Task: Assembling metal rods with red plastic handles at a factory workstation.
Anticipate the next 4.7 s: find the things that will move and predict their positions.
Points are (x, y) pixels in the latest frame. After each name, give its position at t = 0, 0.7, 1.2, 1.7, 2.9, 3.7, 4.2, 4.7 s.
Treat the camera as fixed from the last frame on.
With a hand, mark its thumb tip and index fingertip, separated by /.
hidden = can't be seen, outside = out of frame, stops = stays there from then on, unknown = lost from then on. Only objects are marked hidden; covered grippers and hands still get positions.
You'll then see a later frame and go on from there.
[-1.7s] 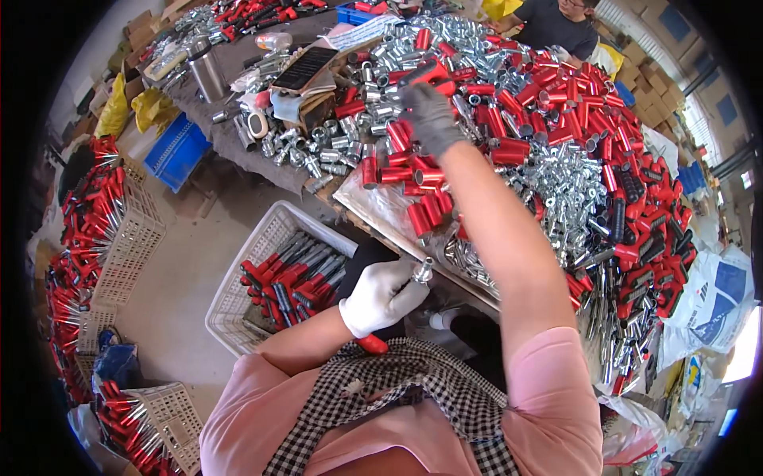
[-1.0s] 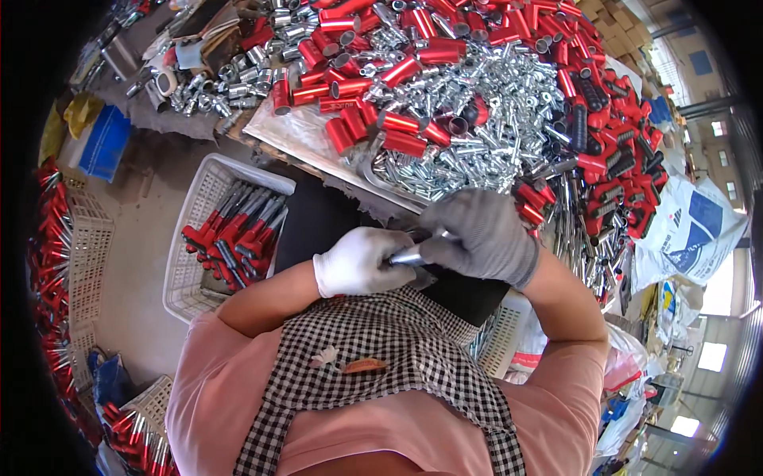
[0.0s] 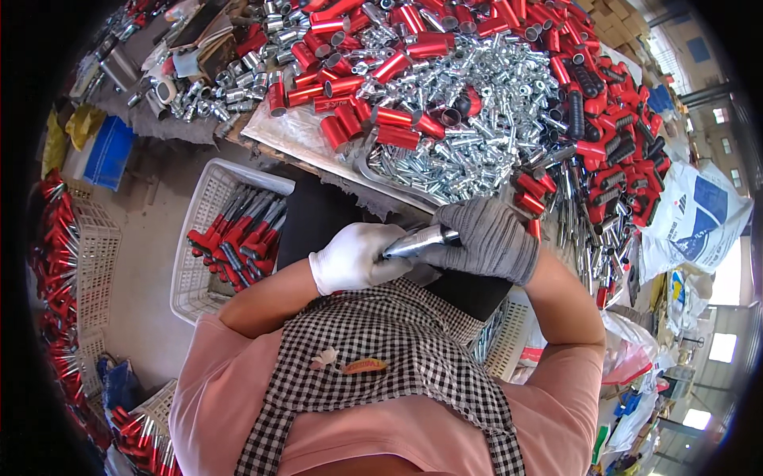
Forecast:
assembled metal tool with red handle: (396, 250) (395, 258) (398, 260) (365, 242) hidden (415, 265) (356, 238) (238, 256)
silver metal end cap: (434, 236) (432, 250) (437, 253) (291, 175) hidden hidden (258, 191) (232, 215)
left hand: (405, 267)/(404, 251) (402, 273)/(406, 253) (403, 275)/(401, 258) (327, 194)/(342, 205) (402, 224)/(410, 237) (411, 275)/(406, 271) (279, 187)/(296, 192) (254, 272)/(252, 262)
right hand: (426, 266)/(436, 230) (445, 254)/(443, 192) (431, 271)/(429, 241) (416, 315)/(414, 253) (390, 254)/(397, 232) (417, 274)/(403, 250) (419, 253)/(387, 257) (326, 263)/(317, 269)

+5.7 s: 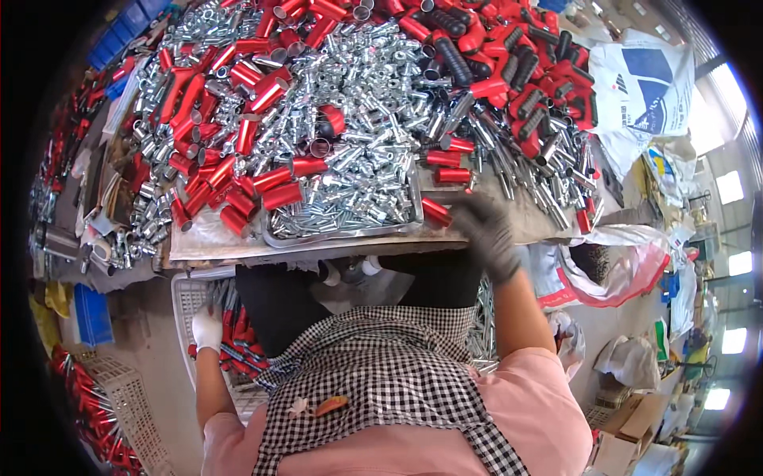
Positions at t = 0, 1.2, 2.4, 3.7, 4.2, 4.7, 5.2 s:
steel rod barrel: hidden (497, 135) (340, 246) (356, 229) (354, 258) (454, 179) (410, 210)
thin dark metal pin: hidden (372, 278) (323, 215) hidden hidden hidden hidden
left hand: (216, 305)/(214, 306) (391, 283)/(391, 265) (329, 234)/(337, 195) (216, 86)/(224, 82) (331, 260)/(332, 240) (320, 153)/(303, 111) (279, 118)/(270, 104)
right hand: (446, 220)/(446, 203) (523, 170)/(521, 155) (365, 259)/(335, 265) (366, 249)/(353, 231) (356, 287)/(352, 236) (442, 197)/(433, 199) (432, 233)/(413, 214)

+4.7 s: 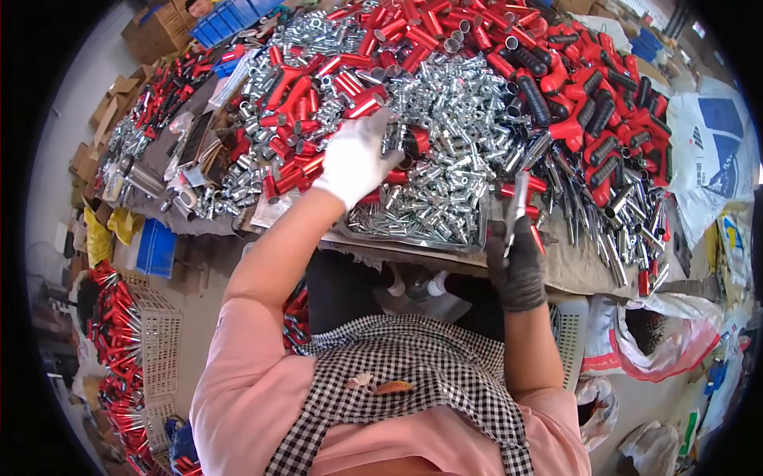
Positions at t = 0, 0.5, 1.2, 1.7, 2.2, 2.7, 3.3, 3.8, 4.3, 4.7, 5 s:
steel rod barrel: (517, 211) (470, 230) (400, 142) (414, 138) (414, 139) (416, 134) (420, 139) (453, 260) (471, 292) (498, 275) (524, 271)
left hand: (400, 165)/(391, 125) (369, 128)/(363, 115) (371, 191)/(385, 177) (372, 169)/(383, 195) (372, 178)/(369, 167) (369, 164)/(378, 187) (347, 161)/(350, 154) (367, 240)/(379, 221) (436, 302)/(448, 279) (484, 269)/(493, 250) (556, 197)/(557, 190)
right hand: (503, 225)/(495, 227) (484, 254)/(473, 236) (406, 156)/(399, 154) (423, 151)/(402, 143) (420, 150)/(405, 144) (421, 143)/(404, 131) (424, 146)/(412, 145) (473, 276)/(475, 251) (463, 302)/(477, 274) (492, 296)/(500, 274) (520, 293)/(529, 276)

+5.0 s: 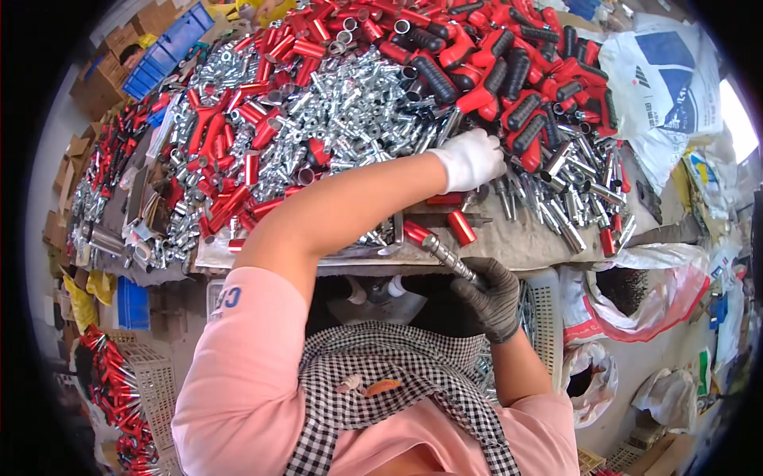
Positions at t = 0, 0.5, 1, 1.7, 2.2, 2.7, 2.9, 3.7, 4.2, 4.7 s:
steel rod barrel: (454, 262) (462, 260) (397, 303) hidden hidden hidden hidden hidden hidden hidden
shiny slotted steel tube: hidden (457, 133) (348, 289) (353, 289) (364, 282) (358, 304) (353, 313) (352, 315) (331, 325) (383, 307)
small silver metal insert: hidden hidden hidden hidden (304, 216) (335, 284) (338, 297) hidden hidden hidden
left hand: (485, 175)/(486, 167) (446, 126)/(442, 112) (315, 285)/(325, 276) (311, 242)/(315, 232) (299, 221)/(306, 212) (324, 271)/(334, 283) (321, 280)/(331, 288) (331, 325)/(335, 311) (327, 342)/(315, 320) (382, 269)/(401, 216)
right hand: (453, 286)/(462, 266) (460, 285)/(470, 267) (390, 317)/(395, 298) (359, 313)/(362, 290) (371, 303)/(376, 280) (357, 326)/(361, 280) (353, 328)/(352, 289) (357, 330)/(347, 297) (358, 335)/(339, 310) (404, 345)/(398, 305)

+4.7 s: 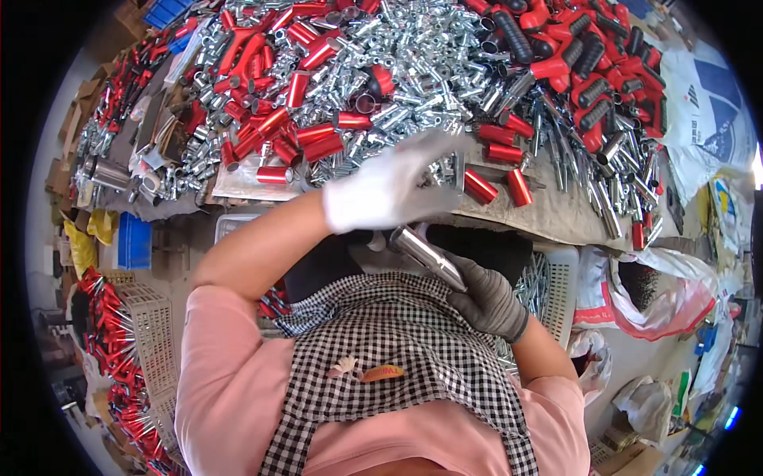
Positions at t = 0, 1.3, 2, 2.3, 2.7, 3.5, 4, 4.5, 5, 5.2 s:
shiny slotted steel tube: (428, 257) (406, 252) (405, 241) (392, 248) (388, 259) (362, 288) (362, 284) hidden hidden hidden
red cylindrical sleeve: (479, 186) (309, 175) (320, 171) (342, 196) (360, 224) (365, 235) (376, 225) (394, 229) (366, 205) (362, 209)
dark coil spring: hidden hidden hidden hidden hidden hidden (497, 111) (421, 221) (388, 193) (383, 198)
left hand: (444, 215)/(473, 162) (272, 153)/(330, 151) (294, 151)/(329, 135) (330, 185)/(351, 157) (341, 214)/(356, 176) (380, 246)/(391, 234) (392, 252)/(395, 244) (398, 243)/(387, 228) (376, 223)/(373, 208) (372, 228)/(366, 209)
right hand: (446, 300)/(444, 256) (435, 303)/(414, 265) (432, 293)/(408, 256) (417, 289)/(395, 253) (410, 283)/(379, 256) (461, 188)/(463, 172) (505, 115)/(503, 106) (424, 223)/(417, 205) (432, 153)/(418, 83) (482, 41)/(510, 7)

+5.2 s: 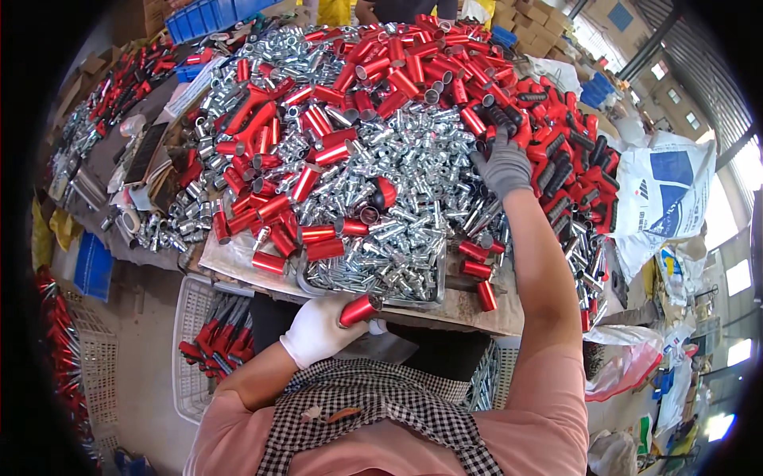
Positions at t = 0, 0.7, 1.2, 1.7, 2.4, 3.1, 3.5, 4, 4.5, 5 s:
shiny slotted steel tube: hidden hidden (319, 391) (293, 305) (295, 309) (297, 313) (298, 307) (281, 318) (346, 354) hidden
red cylindrical sleeve: (359, 311) (347, 318) (377, 384) (375, 340) (376, 361) (367, 339) (340, 336) (311, 371) hidden hidden
red and black pistol-grip handle: (501, 119) (455, 323) (436, 373) (416, 392) (433, 357) (409, 379) (402, 379) (359, 415) (310, 405) hidden
silver metal end cap: hidden hidden hidden hidden hidden hidden hidden hidden (437, 261) (369, 344)
left hand: (365, 327)/(359, 309) (333, 326)/(328, 316) (357, 415)/(352, 405) (348, 329)/(347, 321) (354, 367)/(349, 352) (345, 328)/(340, 321) (267, 280)/(295, 274) (309, 325)/(300, 337) (361, 365)/(366, 359) (382, 360)/(388, 333)
right hand: (471, 158)/(501, 126) (461, 323)/(446, 292) (430, 382)/(408, 379) (412, 354)/(384, 346) (426, 357)/(412, 335) (404, 369)/(390, 352) (375, 361)/(366, 343) (365, 369)/(364, 331) (425, 267)/(431, 253) (384, 358)/(345, 322)

